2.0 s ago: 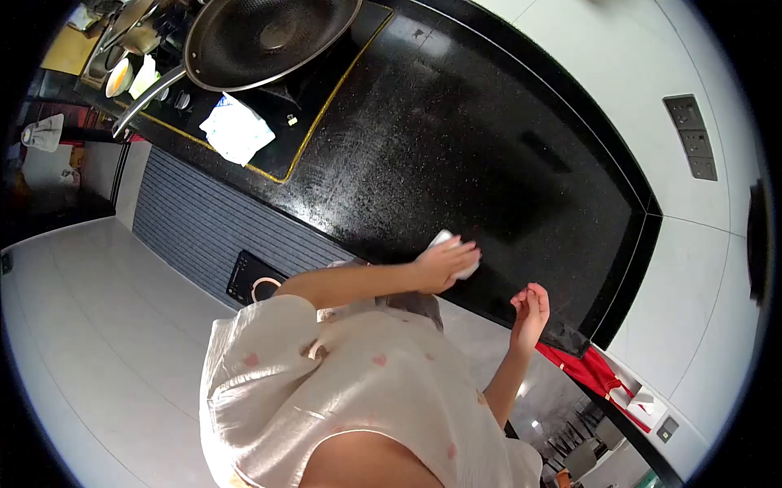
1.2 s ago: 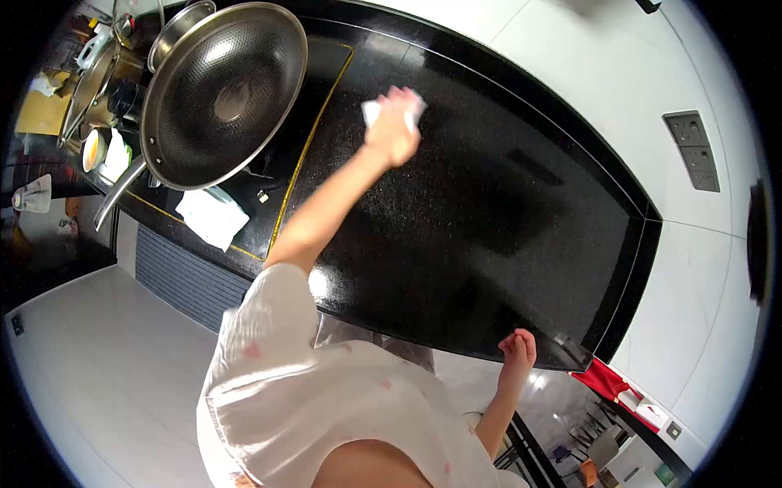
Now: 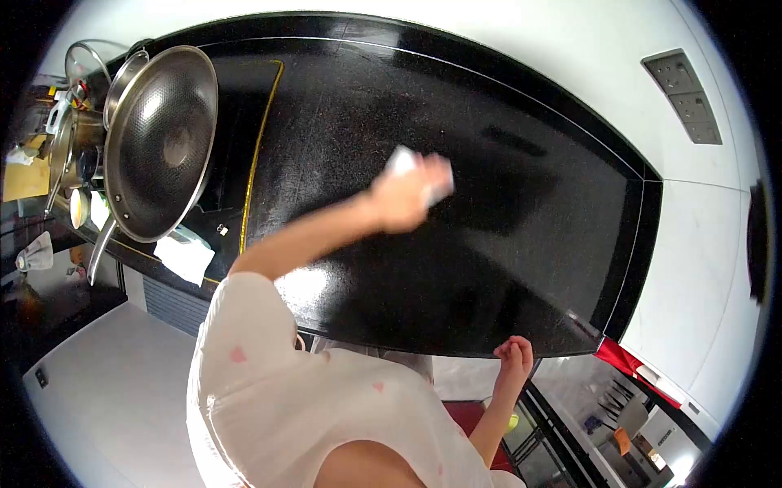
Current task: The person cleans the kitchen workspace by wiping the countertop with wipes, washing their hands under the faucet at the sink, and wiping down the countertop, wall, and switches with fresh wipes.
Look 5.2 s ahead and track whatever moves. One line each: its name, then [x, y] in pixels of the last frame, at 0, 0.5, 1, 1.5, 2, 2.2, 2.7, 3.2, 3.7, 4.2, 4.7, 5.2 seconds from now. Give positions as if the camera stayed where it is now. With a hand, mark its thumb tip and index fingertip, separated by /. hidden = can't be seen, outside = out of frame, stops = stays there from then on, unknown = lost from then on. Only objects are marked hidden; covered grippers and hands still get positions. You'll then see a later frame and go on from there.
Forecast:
white cleaning wipe: [419, 174] [338, 62] [441, 322] [420, 75] [458, 322] [486, 191] [544, 223] [558, 134] [524, 336] [592, 146] [547, 338] [621, 182]
left hand: [420, 198]/[437, 185] [368, 60]/[345, 41] [456, 320]/[467, 311] [452, 77]/[426, 55] [461, 323]/[483, 313] [490, 212]/[503, 194] [539, 243]/[557, 234] [559, 156]/[571, 139] [523, 342]/[539, 331] [589, 159]/[602, 147] [547, 343]/[560, 336] [616, 202]/[626, 192]
right hand: [515, 344]/[512, 339] [527, 353]/[525, 349] [538, 356]/[536, 351] [544, 369]/[542, 364] [541, 372]/[540, 368] [545, 372]/[544, 367] [556, 381]/[554, 378] [575, 376]/[574, 373] [580, 377]/[579, 375] [572, 367]/[571, 365] [585, 378]/[584, 376] [586, 366]/[585, 363]

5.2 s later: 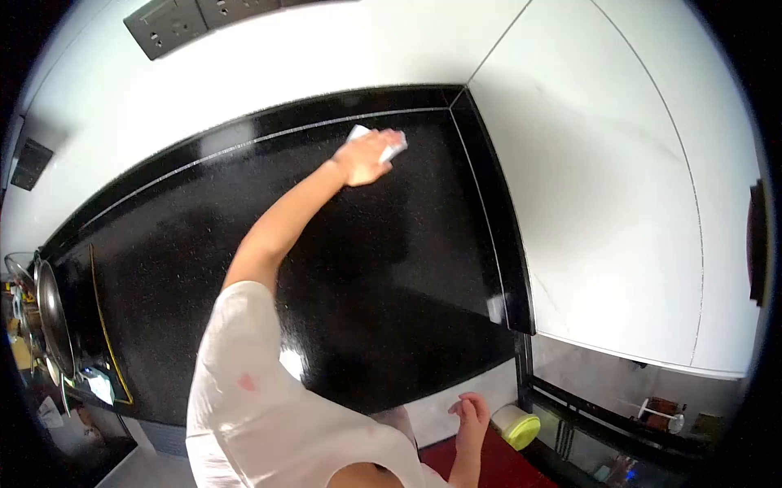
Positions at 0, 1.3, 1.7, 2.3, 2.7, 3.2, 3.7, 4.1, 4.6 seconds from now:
white cleaning wipe: [379, 143] [383, 119] [442, 274] [438, 116] [481, 227] [518, 345] [373, 404] [410, 324] [525, 350]
left hand: [389, 170]/[400, 146] [406, 136]/[391, 115] [437, 307]/[447, 283] [454, 133]/[444, 111] [477, 259]/[486, 240] [504, 369]/[520, 346] [367, 417]/[380, 407] [411, 335]/[409, 328] [527, 341]/[530, 337]
right hand: [465, 400]/[461, 397] [524, 369]/[522, 368] [528, 378]/[525, 376] [526, 385]/[524, 383] [530, 399]/[526, 397] [542, 423]/[539, 421] [533, 420]/[530, 418] [546, 420]/[543, 418] [562, 425]/[560, 422]

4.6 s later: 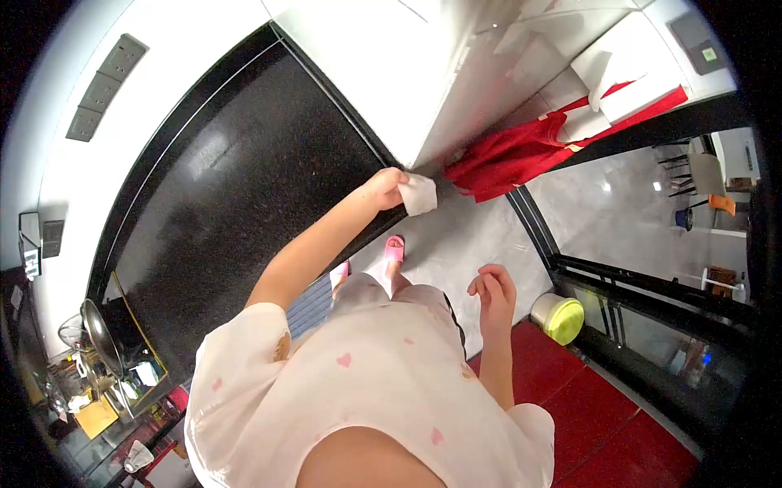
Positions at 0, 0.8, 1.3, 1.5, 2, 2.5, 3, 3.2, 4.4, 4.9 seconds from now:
white cleaning wipe: [418, 194] [387, 154] [306, 118] [268, 162] [167, 302] [111, 302] [57, 260] [48, 262] [98, 265] [31, 264]
left hand: [408, 182]/[421, 179] [401, 169]/[386, 144] [284, 111]/[298, 113] [251, 148]/[266, 144] [159, 295]/[168, 278] [102, 306]/[106, 296] [57, 256]/[54, 256] [49, 260]/[46, 259] [88, 263]/[89, 253] [36, 263]/[27, 266]
right hand: [486, 276]/[481, 271] [500, 268]/[494, 265] [467, 251]/[461, 245] [345, 221]/[342, 192] [149, 285]/[152, 274] [133, 276]/[137, 273] [151, 281]/[153, 281] [154, 282]/[156, 282] [156, 291]/[158, 290] [157, 303]/[158, 302]

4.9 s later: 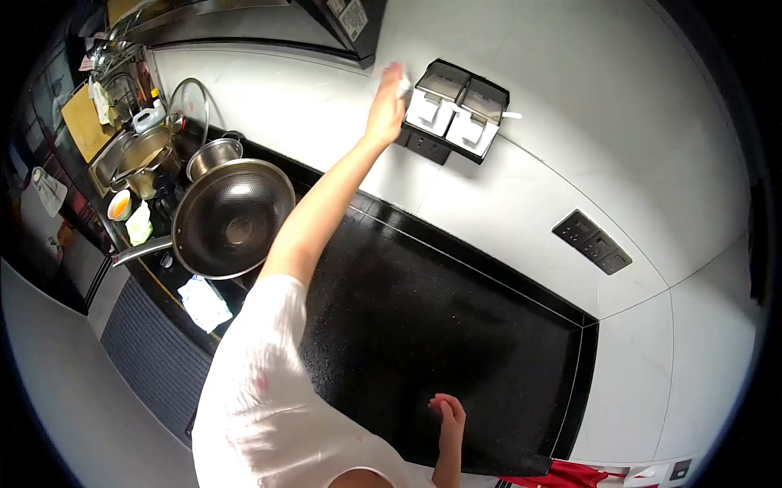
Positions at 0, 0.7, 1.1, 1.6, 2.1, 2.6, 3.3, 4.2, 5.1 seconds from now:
white cleaning wipe: [400, 82] [390, 114] [493, 158] [529, 134] [556, 146] [577, 295] [530, 353] [636, 262] [549, 239]
left hand: [401, 97]/[396, 66] [430, 143]/[430, 126] [501, 167]/[489, 142] [538, 137]/[525, 107] [574, 162]/[578, 132] [580, 276]/[586, 273] [540, 343]/[537, 334] [324, 385]/[326, 388] [310, 414]/[316, 413]
right hand: [443, 401]/[437, 397] [450, 404]/[444, 400] [469, 412]/[464, 408] [498, 417]/[491, 414] [502, 417]/[495, 415] [526, 414]/[522, 409] [538, 359]/[523, 334] [635, 263]/[631, 263] [541, 234]/[532, 224]

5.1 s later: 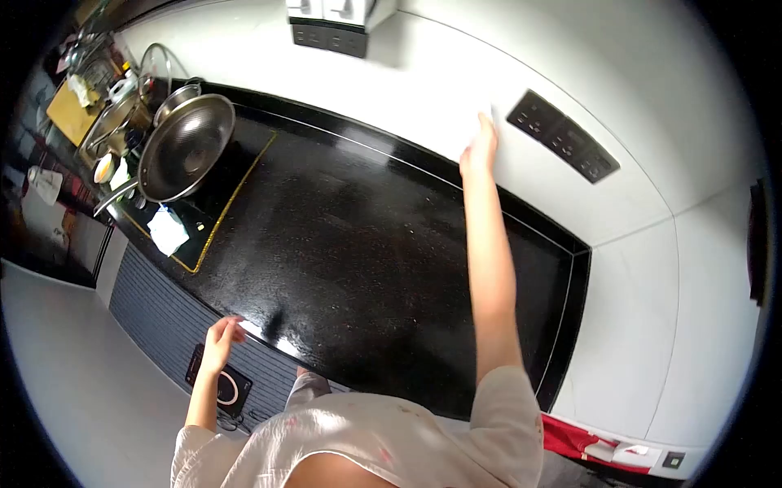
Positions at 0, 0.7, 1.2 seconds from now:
white cleaning wipe: [491, 120] [434, 37] [431, 42]
left hand: [232, 319]/[243, 321] [197, 309]/[212, 317] [199, 303]/[213, 313]
right hand: [477, 111]/[468, 104] [421, 46]/[426, 25] [420, 63]/[414, 32]

